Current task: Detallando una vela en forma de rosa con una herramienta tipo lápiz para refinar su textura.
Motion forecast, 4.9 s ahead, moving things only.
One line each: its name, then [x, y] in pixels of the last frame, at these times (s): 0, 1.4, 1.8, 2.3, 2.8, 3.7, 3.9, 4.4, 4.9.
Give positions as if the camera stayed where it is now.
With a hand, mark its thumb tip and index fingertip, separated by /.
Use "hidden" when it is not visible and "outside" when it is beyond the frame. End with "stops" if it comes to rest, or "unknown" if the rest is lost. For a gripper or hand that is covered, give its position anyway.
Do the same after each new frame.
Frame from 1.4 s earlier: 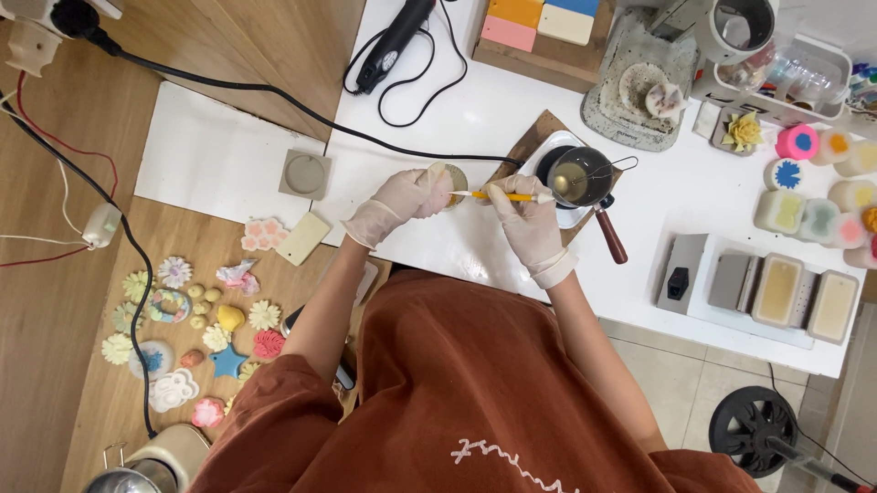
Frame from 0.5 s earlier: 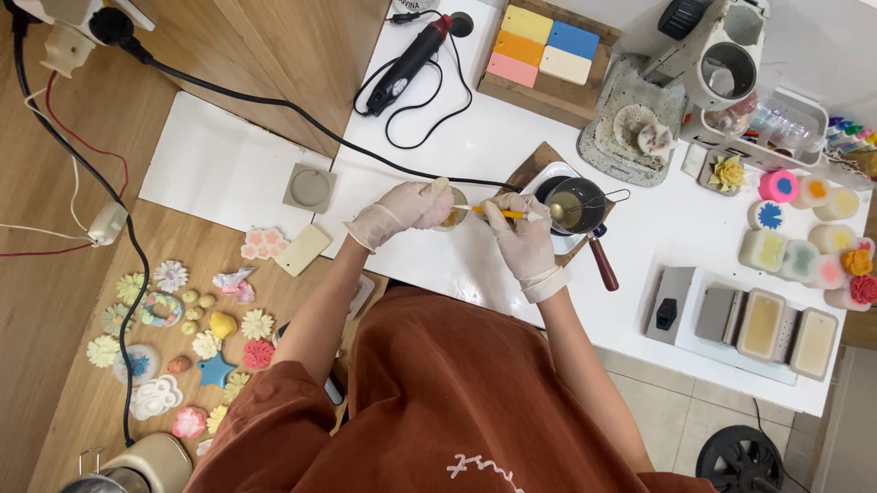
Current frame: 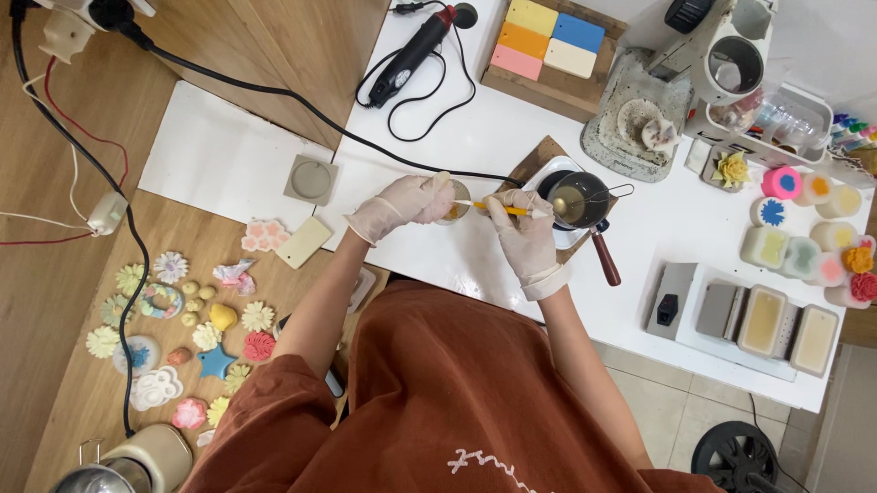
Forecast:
yellow pencil-style carving tool: [502, 208] [501, 209] [501, 209] [499, 208] [499, 206] [496, 210] [496, 212] [491, 220] [481, 229]
left hand: [450, 183]/[447, 208] [450, 180]/[446, 202] [454, 178]/[448, 202] [445, 184]/[442, 181] [434, 182]/[434, 177] [434, 184]/[435, 183] [432, 181]/[434, 185] [426, 185]/[426, 179] [429, 190]/[423, 175]
right hand: [486, 203]/[488, 211] [487, 204]/[489, 205] [487, 202]/[492, 203] [487, 200]/[496, 204] [484, 200]/[490, 200] [481, 205]/[489, 205] [480, 205]/[489, 204] [477, 211]/[484, 210] [468, 222]/[472, 215]

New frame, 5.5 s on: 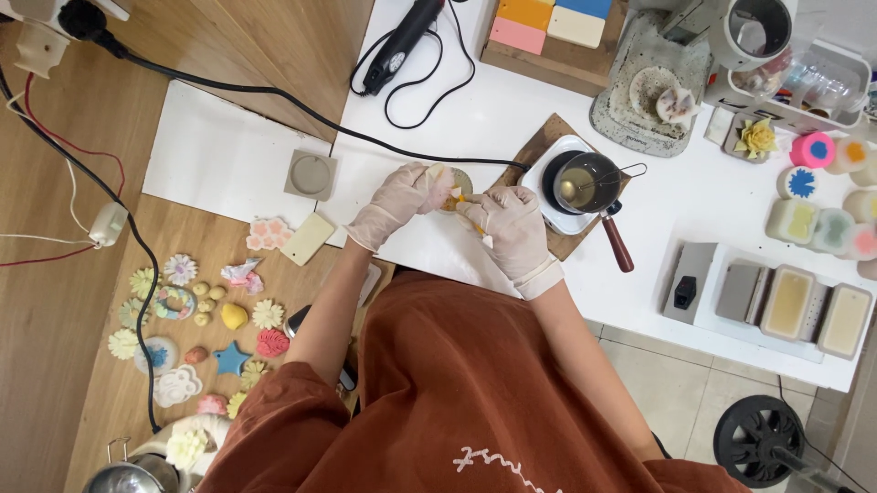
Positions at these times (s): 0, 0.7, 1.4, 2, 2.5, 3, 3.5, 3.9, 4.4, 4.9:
pink rose-shaped candle: [438, 188] [434, 193] [441, 199] [435, 186] [440, 187] [442, 174] stops
yellow pencil-style carving tool: [474, 223] [474, 227] [481, 229] [503, 204] [507, 199] [504, 194] [507, 192] [504, 186] stops
left hand: [435, 179]/[430, 171] [431, 183]/[423, 173] [432, 187]/[430, 180] [425, 173]/[434, 172] [425, 178]/[424, 170] [432, 164]/[433, 167] [453, 162]/[452, 163] [450, 159]/[443, 158] [452, 164]/[442, 166] [456, 168]/[450, 159]
right hand: [466, 218]/[463, 209] [462, 224]/[459, 212] [465, 222]/[468, 211] [505, 196]/[495, 198] [511, 189]/[502, 194] [513, 189]/[505, 191] [504, 188]/[499, 187] [503, 181]/[499, 180] [497, 186]/[492, 186] [496, 181]/[490, 183]

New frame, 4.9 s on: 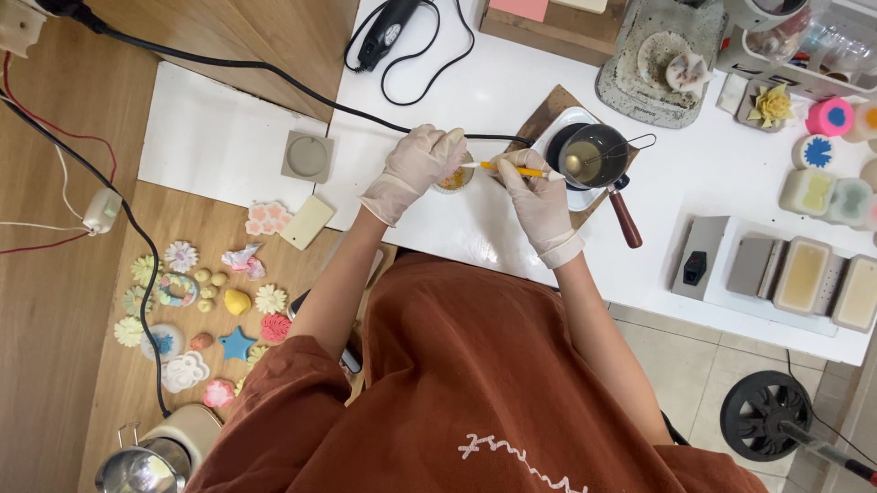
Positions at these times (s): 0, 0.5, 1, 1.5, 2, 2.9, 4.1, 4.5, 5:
pink rose-shaped candle: [454, 153] [450, 145] [446, 151] [436, 152] [431, 166] [419, 148] [413, 156] stops
yellow pencil-style carving tool: [511, 168] [502, 170] [497, 171] [507, 172] [509, 189] [485, 206] stops
left hand: [462, 149]/[456, 139] [455, 125]/[448, 133] [451, 127]/[442, 143] [430, 132]/[425, 144] [414, 142]/[428, 158] [389, 135]/[414, 139] [381, 145]/[408, 147] stops
right hand: [504, 164]/[498, 166] [494, 171]/[489, 171] [482, 173]/[480, 170] [490, 175]/[490, 170] [502, 179]/[500, 179] [472, 194]/[476, 204] [471, 190]/[482, 202] [470, 191]/[486, 208] [477, 185]/[485, 199]

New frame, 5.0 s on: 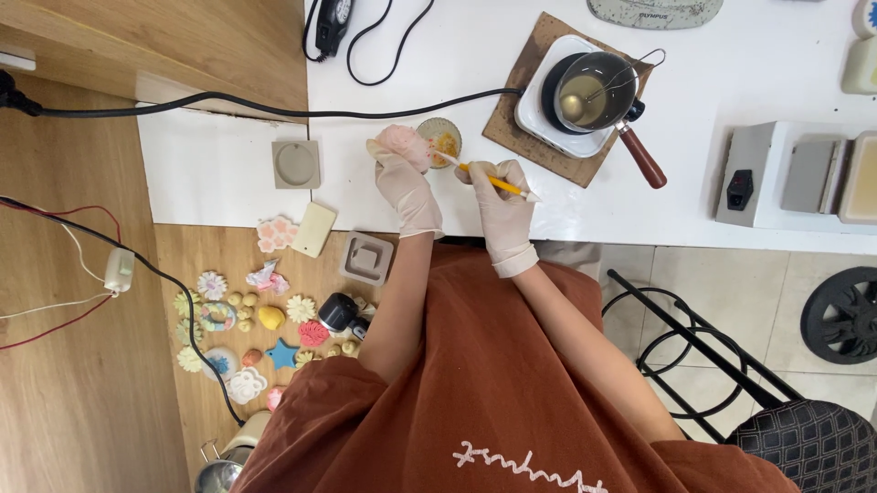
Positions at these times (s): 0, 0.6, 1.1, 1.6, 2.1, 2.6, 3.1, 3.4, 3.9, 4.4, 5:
yellow pencil-style carving tool: [489, 178] [486, 173] [479, 177] [487, 172] [482, 176] [482, 178] [492, 172] [493, 172] [492, 180] [498, 177] [511, 171]
left hand: [370, 144]/[397, 137] [371, 141]/[392, 137] [371, 142]/[394, 137] [369, 140]/[395, 136] [369, 141]/[394, 136] [371, 138]/[396, 137] [377, 137]/[406, 132] [380, 145]/[408, 137] [380, 145]/[410, 140] [384, 148]/[410, 144] [412, 142]/[428, 140]
right hand: [475, 165]/[486, 178] [468, 165]/[482, 178] [463, 170]/[479, 181] [468, 163]/[482, 178] [460, 170]/[479, 185] [466, 167]/[476, 179] [475, 161]/[487, 175] [479, 161]/[489, 174] [478, 167]/[489, 178] [484, 164]/[493, 175] [503, 156]/[505, 169]

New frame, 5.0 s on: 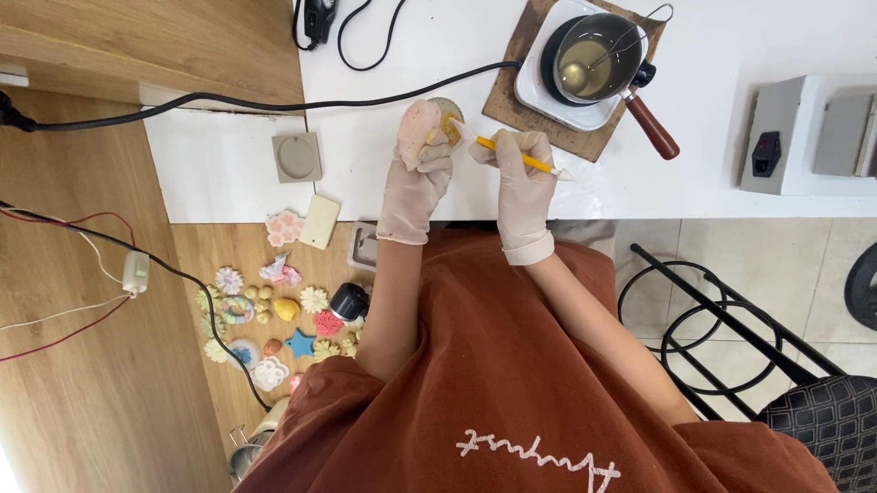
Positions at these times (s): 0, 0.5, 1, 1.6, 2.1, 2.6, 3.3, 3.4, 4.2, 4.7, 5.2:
pink rose-shaped candle: [418, 131] [441, 154] [445, 148] [445, 90] [410, 88] [319, 112] [285, 111] [295, 112] [343, 90] [336, 96] [322, 91]
yellow pencil-style carving tool: [511, 152] [541, 145] [533, 153] [537, 181] [517, 175] [473, 117] [483, 27] [472, 23] [457, 18] [463, 18] outside
left hand: [410, 129]/[426, 126] [420, 128]/[459, 133] [416, 128]/[439, 137] [399, 84]/[424, 76] [378, 83]/[399, 70] [345, 105]/[369, 96] [368, 131]/[388, 125] [372, 129]/[392, 124] [376, 123]/[411, 128] [386, 132]/[392, 139] [399, 119]/[372, 120]
right hand: [502, 137]/[504, 150] [534, 128]/[511, 131] [510, 149]/[513, 146] [500, 177]/[522, 175] [480, 169]/[497, 170] [460, 127]/[466, 118] [454, 27]/[475, 16] [450, 32]/[468, 15] outside [459, 19]/outside [444, 5]/outside

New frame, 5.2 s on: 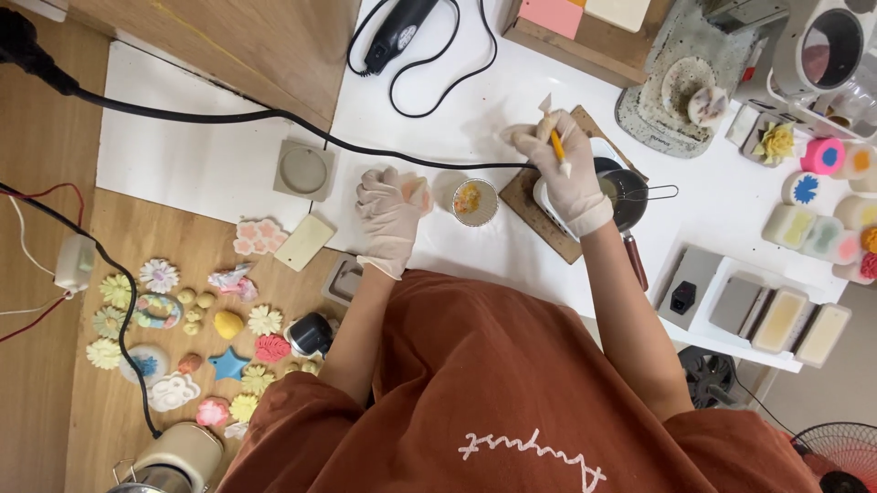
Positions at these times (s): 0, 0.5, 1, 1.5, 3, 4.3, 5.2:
pink rose-shaped candle: [414, 196] [430, 212] [430, 212] [430, 212] [430, 212] hidden hidden
yellow pencil-style carving tool: [555, 138] [585, 247] [598, 247] [601, 247] [603, 252] stops
left hand: [420, 185]/[392, 174] [482, 124]/[477, 114] [479, 123]/[474, 120] [439, 186]/[430, 186] [483, 219]/[476, 206] [456, 214]/[446, 223] [485, 136]/[482, 129]
right hand: [525, 139]/[543, 138] [550, 239]/[568, 250] [566, 240]/[579, 245] [571, 240]/[584, 245] [570, 244]/[587, 252] [577, 251]/[591, 260] [568, 246]/[580, 258]

